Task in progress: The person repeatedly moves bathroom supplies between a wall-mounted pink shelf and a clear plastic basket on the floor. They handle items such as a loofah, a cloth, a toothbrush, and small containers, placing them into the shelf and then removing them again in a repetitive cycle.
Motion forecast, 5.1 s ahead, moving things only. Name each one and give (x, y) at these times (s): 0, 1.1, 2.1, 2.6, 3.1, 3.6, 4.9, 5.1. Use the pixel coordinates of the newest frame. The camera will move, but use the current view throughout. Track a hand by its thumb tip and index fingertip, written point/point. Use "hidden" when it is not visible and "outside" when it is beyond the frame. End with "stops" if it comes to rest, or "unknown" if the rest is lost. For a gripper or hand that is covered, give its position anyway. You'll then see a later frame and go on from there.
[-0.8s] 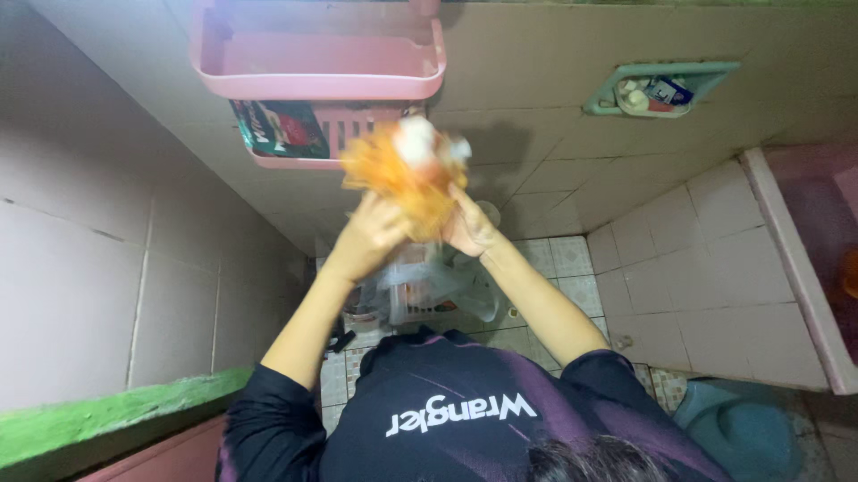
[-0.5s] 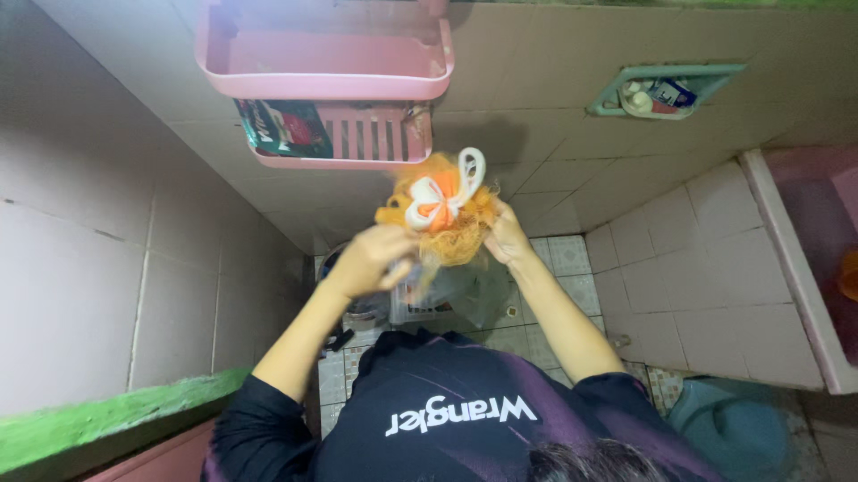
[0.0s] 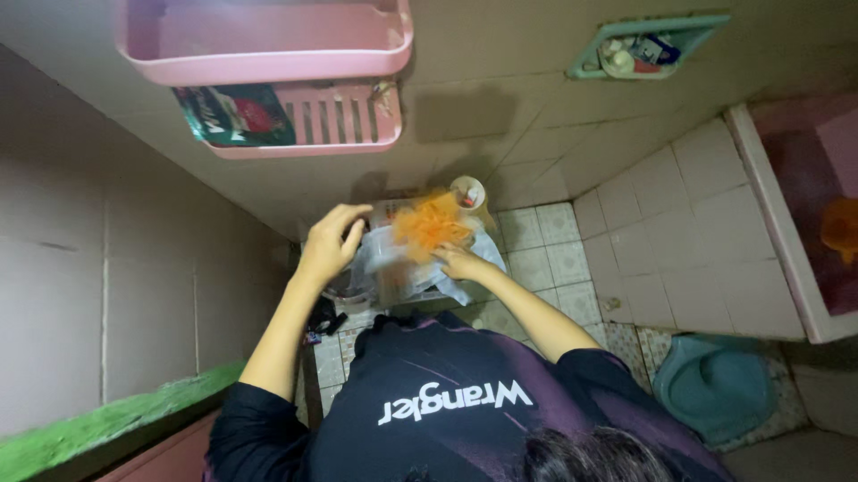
orange mesh loofah: (430, 226) (412, 228) outside outside (222, 41) stops
light blue mesh cloth: (442, 270) (442, 270) (442, 270) (442, 270) (448, 264) (446, 258) (437, 213) (400, 205)
left hand: (359, 225)/(365, 210) (404, 235)/(393, 205) (285, 95)/(269, 36) (267, 72)/(253, 25) (328, 219)/(334, 196) (407, 290)/(406, 260) (414, 170)/(419, 152) (376, 148)/(368, 116)
right hand: (442, 267)/(431, 250) (411, 224)/(407, 206) outside (313, 33)/outside (451, 246)/(441, 218) (465, 246)/(468, 234) (424, 238)/(404, 216) (410, 289)/(387, 273)

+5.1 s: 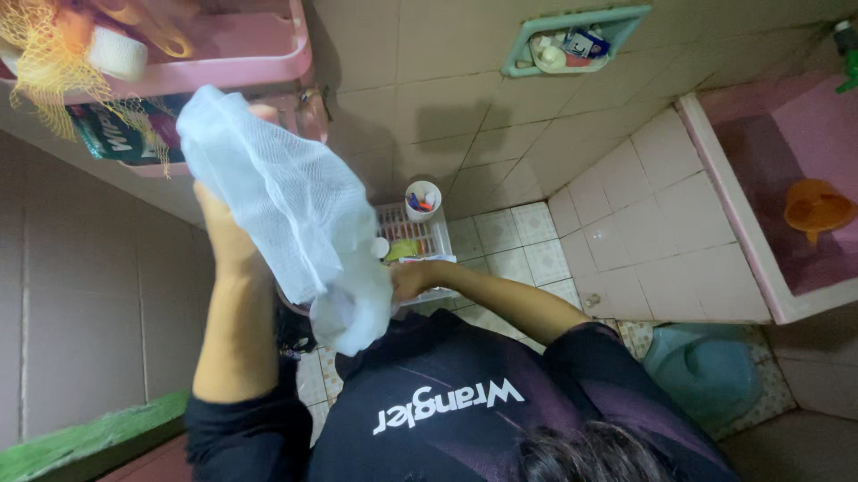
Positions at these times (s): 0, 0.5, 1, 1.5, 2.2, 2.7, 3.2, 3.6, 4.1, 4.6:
light blue mesh cloth: (288, 214) (367, 245) (362, 217) (374, 206) (357, 238) outside outside (227, 21) (234, 91) (234, 91)
left hand: (280, 157)/(270, 125) (365, 247)/(355, 171) (342, 224)/(314, 162) (366, 231)/(381, 224) (388, 261)/(366, 251) (324, 153)/(319, 110) (292, 55)/(273, 53) (274, 62)/(259, 18) (322, 240)/(334, 214) (341, 347)/(335, 322)
right hand: (356, 298)/(332, 284) (377, 234)/(358, 215) (365, 213)/(345, 193) (374, 196)/(356, 166) (370, 270)/(341, 211) (344, 2)/outside (316, 48)/outside (302, 26)/(276, 4) (409, 242)/(402, 234) (389, 256)/(389, 234)

